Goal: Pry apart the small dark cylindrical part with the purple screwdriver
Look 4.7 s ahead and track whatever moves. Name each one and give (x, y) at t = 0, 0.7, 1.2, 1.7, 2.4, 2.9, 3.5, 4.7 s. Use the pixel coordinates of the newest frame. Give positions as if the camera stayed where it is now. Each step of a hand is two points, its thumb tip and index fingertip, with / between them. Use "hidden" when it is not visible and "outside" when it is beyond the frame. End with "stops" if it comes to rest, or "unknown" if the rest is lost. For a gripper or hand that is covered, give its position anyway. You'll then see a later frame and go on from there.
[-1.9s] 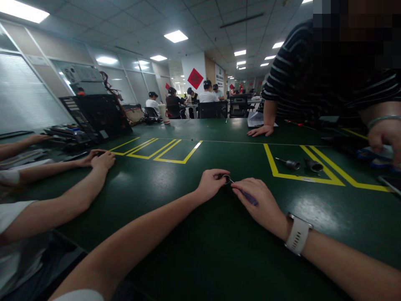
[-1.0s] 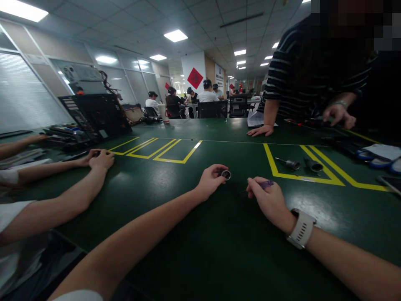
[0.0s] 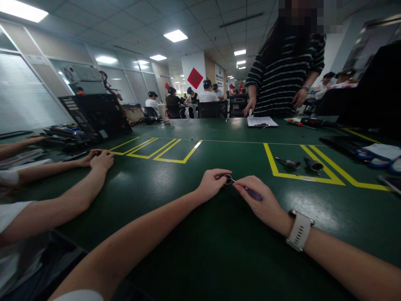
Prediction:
small dark cylindrical part: (228, 180) (228, 180) (227, 178) (226, 181) (233, 192) stops
purple screwdriver: (249, 191) (247, 193) (258, 187) (263, 185) (270, 184) (262, 205) (264, 188) (262, 188)
left hand: (227, 179)/(232, 173) (226, 178)/(233, 173) (229, 186)/(233, 171) (232, 188)/(229, 178) (242, 199)/(237, 194) (236, 196)/(236, 194) stops
right hand: (238, 188)/(232, 186) (237, 192)/(230, 189) (245, 182)/(240, 186) (250, 177)/(247, 189) (259, 174)/(257, 187) (246, 197)/(246, 205) (252, 181)/(249, 191) (249, 180)/(248, 190)

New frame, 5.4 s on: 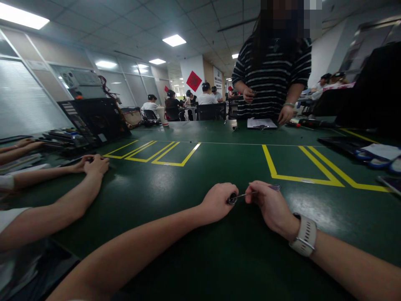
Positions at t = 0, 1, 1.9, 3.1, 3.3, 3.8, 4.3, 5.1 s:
small dark cylindrical part: (232, 199) (227, 192) (227, 194) (230, 197) (230, 197) (229, 195) stops
purple screwdriver: (259, 191) (260, 194) (264, 195) (261, 190) (261, 190) (260, 192) (261, 192) (252, 201)
left hand: (233, 200)/(235, 201) (233, 199)/(232, 196) (236, 208)/(235, 197) (232, 201)/(235, 197) (233, 201)/(235, 198) (232, 198)/(233, 195) stops
right hand: (248, 183)/(248, 194) (248, 187)/(251, 198) (251, 185)/(250, 199) (246, 185)/(247, 192) (247, 185)/(248, 192) (248, 186)/(250, 194) (249, 186)/(252, 194) (238, 196)/(236, 200)

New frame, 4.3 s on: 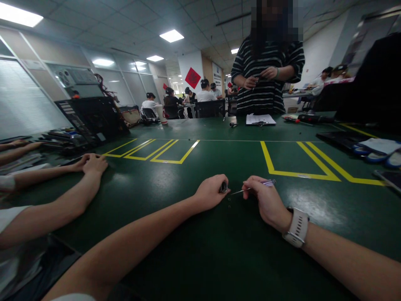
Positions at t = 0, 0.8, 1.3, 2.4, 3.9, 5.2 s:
small dark cylindrical part: (223, 186) (224, 189) (224, 189) (224, 188) (222, 188) (215, 181)
purple screwdriver: (255, 187) (246, 195) (251, 188) (253, 185) (252, 188) (254, 192)
left hand: (229, 191)/(226, 188) (228, 191)/(227, 189) (227, 192)/(228, 190) (228, 191)/(227, 190) (227, 193)/(226, 189) (215, 187)/(219, 174)
right hand: (243, 182)/(246, 190) (233, 191)/(230, 195) (236, 184)/(236, 191) (241, 181)/(242, 186) (238, 186)/(239, 194) (241, 184)/(245, 195)

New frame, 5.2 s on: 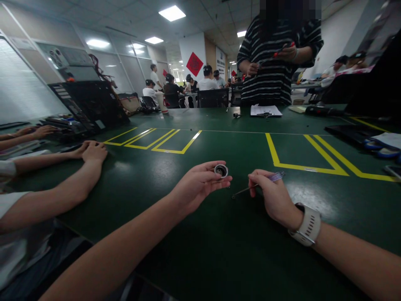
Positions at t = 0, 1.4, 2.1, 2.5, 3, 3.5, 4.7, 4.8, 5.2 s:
small dark cylindrical part: (221, 171) (223, 174) (224, 174) (223, 173) (221, 174) (222, 175) (231, 185) stops
purple screwdriver: (261, 183) (256, 179) (264, 177) (272, 167) (257, 183) stops
left hand: (221, 177)/(225, 163) (226, 181)/(227, 168) (226, 180)/(228, 168) (225, 179)/(226, 167) (223, 180)/(223, 167) (225, 181)/(224, 169) (236, 193)/(236, 180) stops
right hand: (248, 175)/(251, 187) (246, 184)/(245, 191) (245, 184)/(255, 195) (246, 168)/(251, 185) (238, 183)/(243, 195) stops

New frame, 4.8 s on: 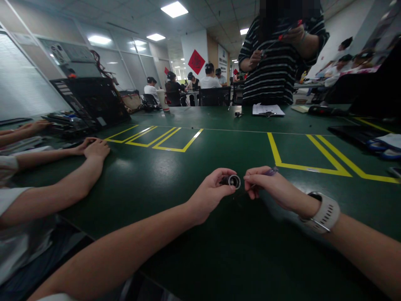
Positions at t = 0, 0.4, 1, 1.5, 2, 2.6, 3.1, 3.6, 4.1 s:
small dark cylindrical part: (232, 181) (234, 182) (235, 185) (228, 176) (224, 173) (227, 179) (225, 181) (224, 182) (227, 177)
purple screwdriver: (263, 178) (261, 181) (264, 178) (260, 185) (267, 209) (258, 208) (258, 210) (257, 209) (275, 168)
left hand: (236, 189)/(236, 176) (238, 189)/(237, 176) (240, 193)/(240, 179) (233, 183)/(232, 171) (227, 179)/(227, 167) (230, 183)/(231, 172) (229, 180)/(230, 173) (228, 182)/(231, 175) (229, 185)/(230, 170)
right hand: (243, 179)/(248, 191) (242, 181)/(247, 193) (243, 179)/(249, 191) (239, 184)/(244, 196) (249, 196)/(244, 204) (241, 198)/(238, 205) (240, 199)/(238, 207) (239, 198)/(239, 209) (255, 161)/(264, 172)

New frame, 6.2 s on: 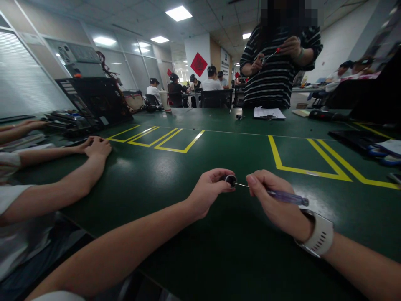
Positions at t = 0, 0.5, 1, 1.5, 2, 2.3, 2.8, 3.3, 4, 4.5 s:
small dark cylindrical part: (230, 181) (230, 186) (229, 186) (225, 177) (225, 170) (225, 172) (227, 176) (232, 184) (229, 183) (229, 186)
purple screwdriver: (273, 193) (262, 213) (257, 227) (273, 187) (256, 185) (258, 184) (271, 201) (264, 203) (265, 198) (265, 202)
left hand: (233, 186)/(235, 175) (233, 188)/(237, 178) (233, 185)/(237, 176) (230, 180)/(229, 169) (226, 172)/(222, 164) (226, 173)/(223, 165) (231, 180)/(228, 169) (235, 187)/(235, 176) (232, 182)/(233, 176) (231, 184)/(233, 179)
right hand: (248, 178)/(253, 194) (236, 195)/(242, 204) (232, 206)/(240, 214) (248, 174)/(251, 190) (237, 177)/(239, 189) (237, 181)/(243, 195) (247, 183)/(246, 192) (240, 188)/(240, 195) (242, 184)/(240, 193) (239, 186)/(238, 194)

